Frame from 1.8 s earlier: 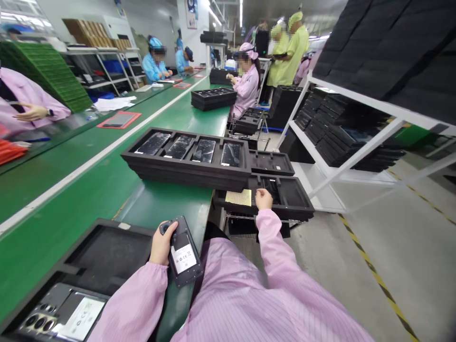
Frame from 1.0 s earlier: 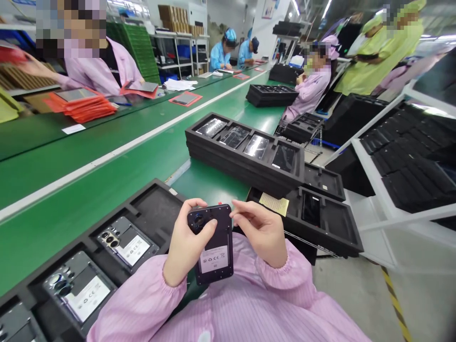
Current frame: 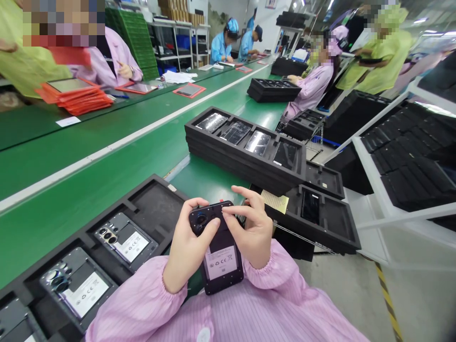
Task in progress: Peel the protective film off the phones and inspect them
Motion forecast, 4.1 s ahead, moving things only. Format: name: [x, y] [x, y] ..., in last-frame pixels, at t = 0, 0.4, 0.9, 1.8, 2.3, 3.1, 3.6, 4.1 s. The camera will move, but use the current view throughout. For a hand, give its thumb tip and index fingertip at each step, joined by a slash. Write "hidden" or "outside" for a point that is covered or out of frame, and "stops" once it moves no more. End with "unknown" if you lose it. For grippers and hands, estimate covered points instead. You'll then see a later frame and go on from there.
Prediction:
black phone with white battery label: [219, 247] [220, 247] [221, 245] [220, 250] [215, 256] [339, 238] [303, 165] [300, 165]
left hand: [215, 218]/[205, 206] [216, 218]/[207, 207] [216, 216]/[207, 206] [216, 219]/[206, 208] [213, 214]/[202, 203] [235, 226]/[228, 208] [231, 219]/[228, 205] unknown
right hand: [226, 210]/[221, 212] [225, 211]/[222, 213] [223, 210]/[222, 210] [225, 210]/[222, 204] [221, 213]/[216, 204] [343, 232]/[344, 220] [303, 165]/[306, 165] [294, 166]/[297, 166]

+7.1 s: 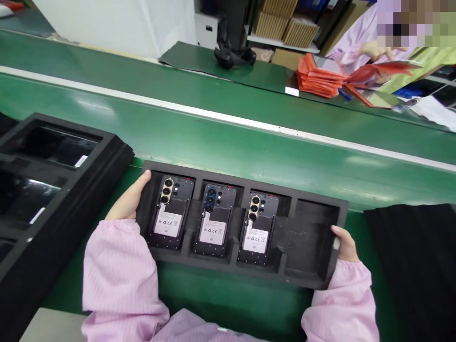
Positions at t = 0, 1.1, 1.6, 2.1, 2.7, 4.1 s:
black foam four-slot tray: [241, 226] [242, 223] [241, 224] [242, 224] [233, 224] [230, 225]
set of three dark phones: [214, 221] [215, 219] [214, 219] [216, 219] [213, 219] [196, 223]
left hand: [153, 172]/[161, 175] [152, 170]/[162, 175] [152, 170]/[162, 175] [153, 170]/[163, 174] [162, 176]/[156, 174] [167, 193]/[172, 185]

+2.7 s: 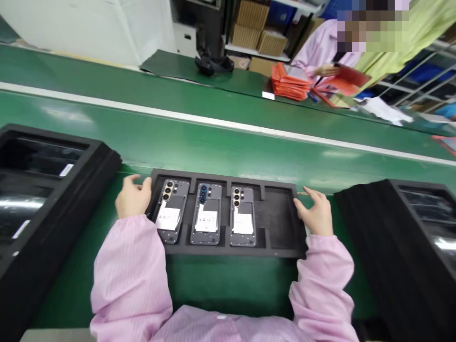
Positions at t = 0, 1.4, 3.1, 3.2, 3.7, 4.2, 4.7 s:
set of three dark phones: [207, 214] [191, 217] [235, 199] [232, 196] [231, 214] [223, 222] [228, 232]
left hand: [154, 177]/[148, 176] [163, 188]/[167, 183] [260, 234]/[245, 179] [255, 226]/[236, 177] [253, 238]/[225, 186] [241, 258]/[206, 182] [247, 269]/[229, 198]
right hand: [295, 200]/[301, 190] [195, 216]/[222, 182] [240, 180]/[236, 199] [238, 194]/[238, 190] [225, 233]/[213, 186] [217, 241]/[205, 192] [221, 246]/[208, 201]

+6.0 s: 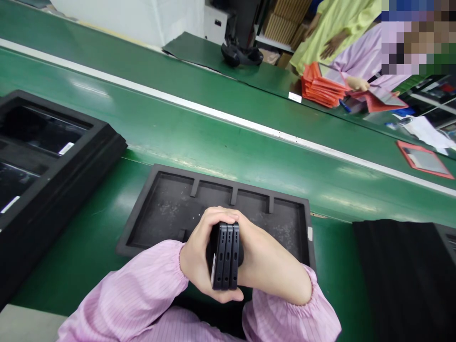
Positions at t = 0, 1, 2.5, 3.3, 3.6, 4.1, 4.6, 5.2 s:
left hand: [247, 311]/[236, 223] [243, 318]/[235, 219] [246, 324]/[239, 221] [247, 323]/[239, 221] [245, 324]/[238, 222] [245, 322]/[238, 221] [248, 327]/[237, 227] [244, 324]/[239, 222]

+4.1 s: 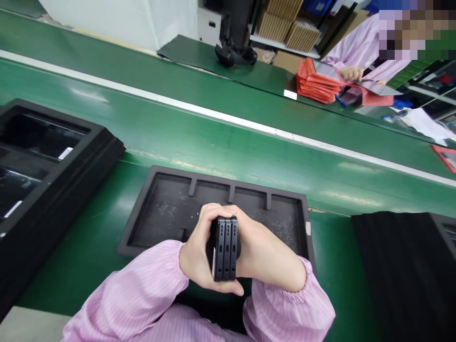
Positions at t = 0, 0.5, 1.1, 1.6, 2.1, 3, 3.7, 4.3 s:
set of three dark phones: [225, 249] [225, 254] [225, 248] [226, 247] [226, 250] [227, 264] [228, 262] [229, 255]
left hand: [241, 312]/[232, 216] [243, 316]/[232, 221] [240, 314]/[233, 216] [240, 314]/[233, 214] [240, 312]/[234, 218] [241, 326]/[237, 231] [243, 322]/[238, 231] [242, 321]/[239, 224]
right hand: [219, 264]/[212, 217] [220, 266]/[212, 218] [222, 267]/[214, 218] [221, 266]/[214, 217] [221, 267]/[215, 218] [227, 282]/[212, 224] stops

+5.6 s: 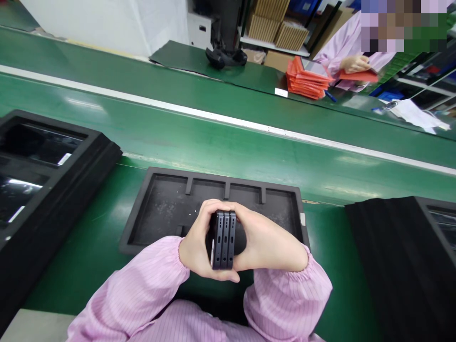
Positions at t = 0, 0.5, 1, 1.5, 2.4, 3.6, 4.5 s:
set of three dark phones: [224, 239] [223, 238] [224, 245] [218, 256] [211, 220] [211, 221] [211, 224]
left hand: [237, 292]/[230, 209] [238, 285]/[230, 208] [239, 291]/[232, 214] [248, 299]/[228, 245] [205, 186]/[213, 173] [207, 201]/[215, 179] [215, 219]/[218, 183]
right hand: [226, 265]/[211, 212] [228, 265]/[211, 210] [223, 268]/[209, 212] [240, 215]/[221, 215] [199, 225]/[218, 175] [217, 210]/[220, 179] [215, 220]/[220, 180]

